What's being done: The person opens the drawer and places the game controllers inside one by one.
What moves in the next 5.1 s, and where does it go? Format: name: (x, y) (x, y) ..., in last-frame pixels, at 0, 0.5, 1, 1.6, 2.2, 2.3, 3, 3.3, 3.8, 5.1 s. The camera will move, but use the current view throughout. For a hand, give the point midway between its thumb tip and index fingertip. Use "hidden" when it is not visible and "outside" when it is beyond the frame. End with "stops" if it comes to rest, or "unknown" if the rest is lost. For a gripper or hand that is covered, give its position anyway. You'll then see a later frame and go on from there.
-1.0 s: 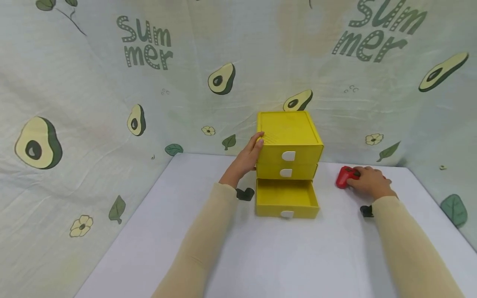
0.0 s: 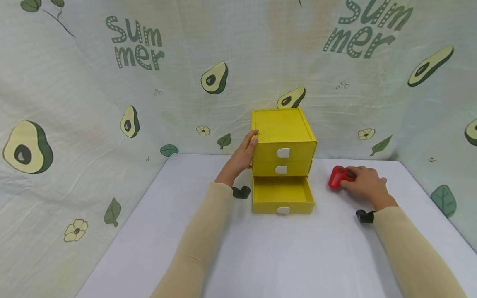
red game controller: (350, 175) (348, 174) (344, 176) (335, 178) (322, 180) (320, 180) (303, 181) (297, 182) (287, 182) (280, 186)
right hand: (349, 177) (346, 177) (343, 176) (332, 180) (321, 181) (319, 181) (301, 181) (296, 181) (287, 181) (277, 188)

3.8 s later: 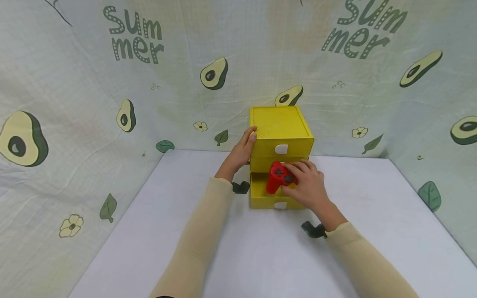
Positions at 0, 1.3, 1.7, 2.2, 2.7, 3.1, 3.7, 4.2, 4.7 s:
red game controller: (286, 178) (278, 182) (276, 185) (274, 187) (275, 187) (275, 187) (278, 187) stops
right hand: (286, 177) (275, 184) (273, 186) (272, 189) (273, 190) (275, 190) (281, 186) (289, 187) (293, 199)

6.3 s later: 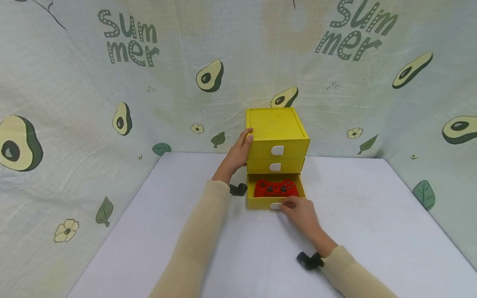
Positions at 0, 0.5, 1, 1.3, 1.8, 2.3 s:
red game controller: (276, 189) (275, 186) (275, 183) (275, 180) (274, 176) hidden
yellow drawer with white handle: (277, 197) (276, 195) (275, 189) (275, 187) (274, 183) hidden
right hand: (284, 207) (283, 204) (283, 197) (282, 193) (281, 186) unknown

